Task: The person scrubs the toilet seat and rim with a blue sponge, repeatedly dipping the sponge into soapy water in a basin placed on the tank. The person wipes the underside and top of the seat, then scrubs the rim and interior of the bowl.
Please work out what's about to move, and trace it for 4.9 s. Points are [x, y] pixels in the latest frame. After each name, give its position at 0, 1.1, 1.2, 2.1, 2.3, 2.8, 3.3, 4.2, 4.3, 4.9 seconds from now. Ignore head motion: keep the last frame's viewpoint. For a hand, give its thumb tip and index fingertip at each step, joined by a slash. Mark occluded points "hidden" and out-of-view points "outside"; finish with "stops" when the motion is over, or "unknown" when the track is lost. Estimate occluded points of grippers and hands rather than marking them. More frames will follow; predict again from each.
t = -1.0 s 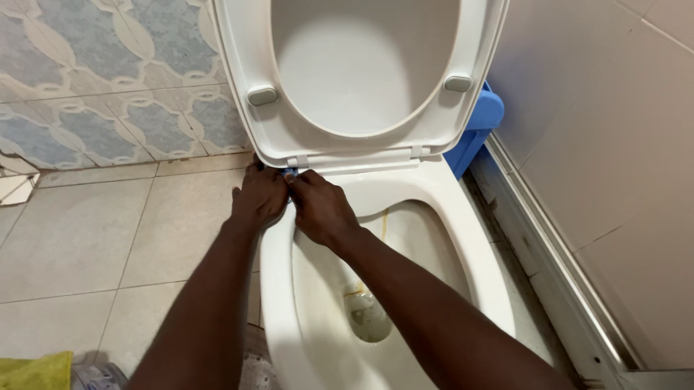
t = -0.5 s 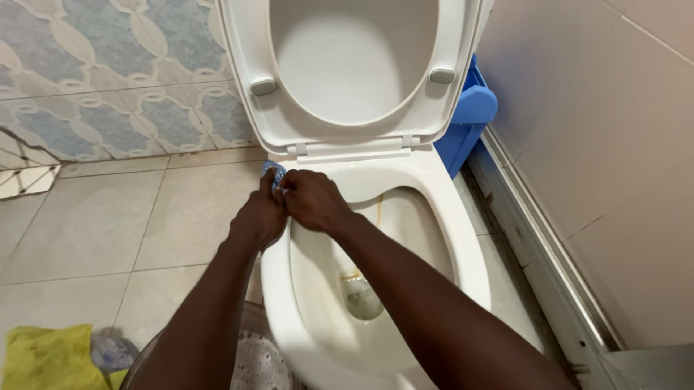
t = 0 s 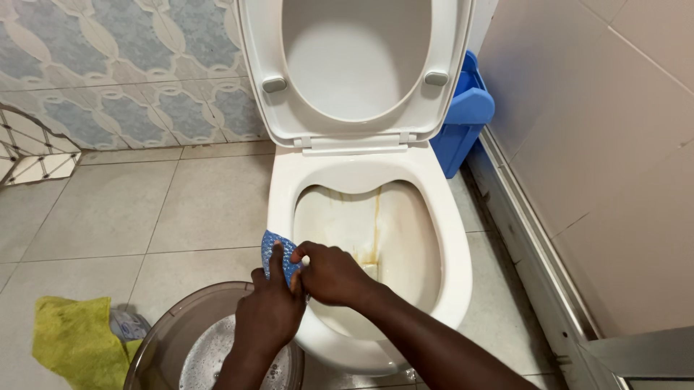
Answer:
blue mesh sponge: [280, 256] [294, 197] [294, 199] [316, 306] [344, 319] [379, 330] [370, 333] [370, 246] [354, 240] [238, 276]
left hand: [301, 281]/[272, 250] [273, 239]/[277, 225] [270, 230]/[277, 233] [317, 257]/[302, 238] [307, 267]/[296, 246] [378, 323]/[369, 320] [364, 341]/[367, 322] [359, 288]/[346, 258] [360, 268]/[340, 238] [234, 272]/[228, 267]
right hand: [301, 273]/[296, 264] [291, 192]/[297, 209] [291, 195]/[298, 214] [319, 312]/[333, 323] [356, 334]/[355, 327] [392, 337]/[385, 330] [381, 336]/[387, 332] [391, 234]/[377, 235] [376, 229]/[360, 230] [249, 294]/[260, 261]

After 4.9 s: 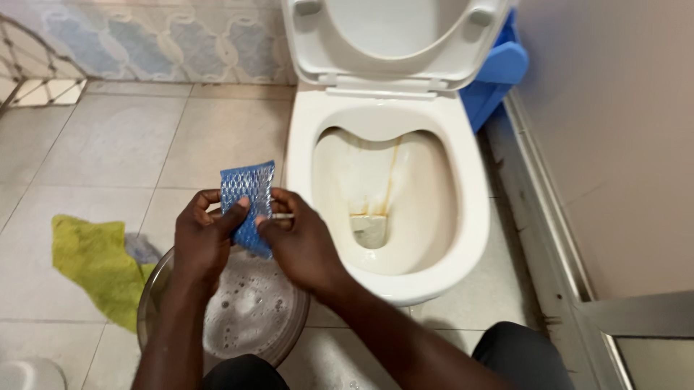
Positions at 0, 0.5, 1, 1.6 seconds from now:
blue mesh sponge: [248, 205] [220, 277] [223, 290] [232, 278]
left hand: [245, 200]/[237, 196] [211, 274]/[208, 274] [229, 308]/[202, 285] [250, 300]/[236, 281]
right hand: [260, 221]/[271, 193] [239, 282]/[241, 260] [278, 307]/[277, 277] [278, 293]/[276, 279]

